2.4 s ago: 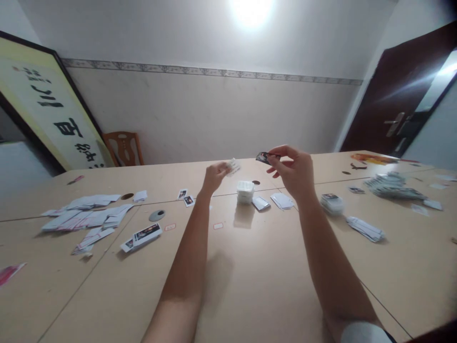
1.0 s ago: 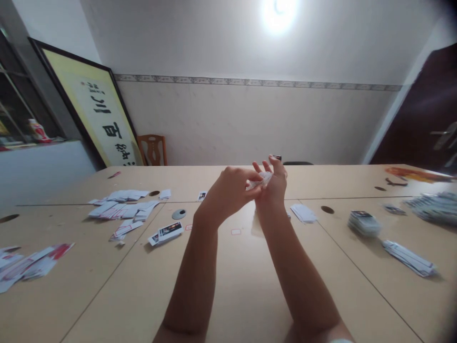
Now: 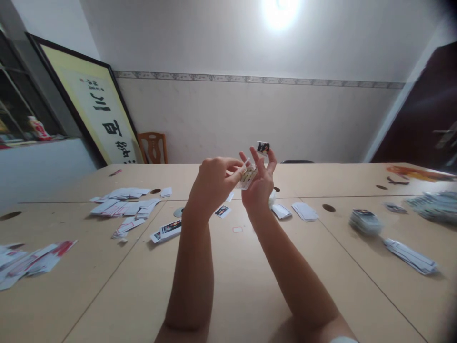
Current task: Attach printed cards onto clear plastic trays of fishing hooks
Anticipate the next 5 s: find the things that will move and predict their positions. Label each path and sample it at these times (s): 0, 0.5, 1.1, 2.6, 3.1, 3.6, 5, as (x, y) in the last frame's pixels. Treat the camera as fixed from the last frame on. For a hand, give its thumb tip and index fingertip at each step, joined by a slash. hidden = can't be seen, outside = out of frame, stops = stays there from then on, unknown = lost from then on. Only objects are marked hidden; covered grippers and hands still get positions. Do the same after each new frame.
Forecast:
clear plastic tray of fishing hooks: (248, 176) (250, 176) (263, 175) (263, 178) (256, 182) (248, 221) (243, 219)
small black printed card: (263, 148) (260, 144) (274, 150) (268, 154) (260, 161) (249, 202) (257, 204)
left hand: (247, 169)/(249, 170) (239, 163)/(238, 160) (243, 174)/(249, 151) unknown
right hand: (263, 156)/(270, 148) (265, 156)/(265, 143) (274, 154)/(276, 153) (270, 161)/(273, 165) (259, 166)/(262, 170) (251, 201)/(250, 209) (246, 219)/(257, 203)

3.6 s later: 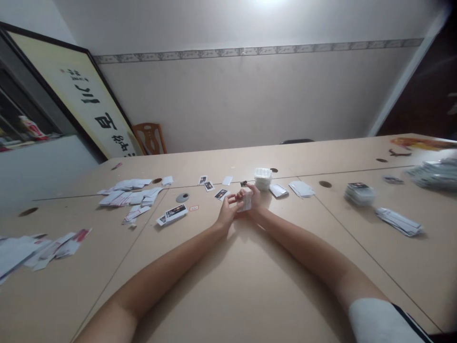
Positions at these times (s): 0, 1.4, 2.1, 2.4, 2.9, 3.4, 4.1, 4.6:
left hand: (245, 201)/(237, 196) (240, 201)/(233, 196) (238, 198)/(236, 196) (235, 197)/(233, 194) (241, 203)/(237, 199) (238, 205)/(243, 199) (239, 207)/(240, 207) (235, 198)/(237, 196)
right hand: (245, 182)/(245, 190) (242, 199)/(252, 184) (242, 199)/(253, 184) (245, 194)/(252, 185) (243, 195)/(250, 186) (241, 197)/(252, 187) (240, 199)/(252, 188) (243, 196)/(252, 186)

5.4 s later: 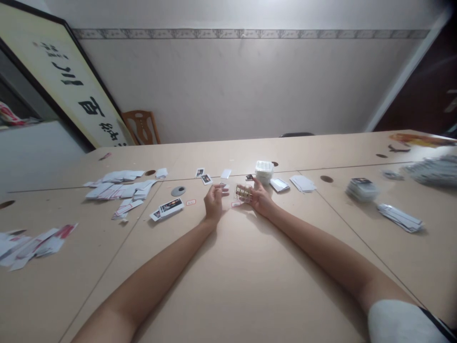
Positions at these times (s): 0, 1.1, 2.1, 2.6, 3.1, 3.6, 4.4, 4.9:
clear plastic tray of fishing hooks: (243, 193) (239, 194) (240, 199) (241, 200) (238, 204) stops
small black printed card: (249, 177) (247, 181) (248, 177) (254, 185) (242, 196) stops
left hand: (221, 186)/(224, 188) (237, 201)/(241, 195) (237, 195)/(234, 187) (240, 198)/(235, 192) (244, 200)/(237, 193) (241, 198)/(239, 195) stops
right hand: (248, 187)/(251, 178) (243, 196)/(248, 180) (244, 197)/(249, 176) (255, 186)/(256, 182) (244, 195)/(244, 196) stops

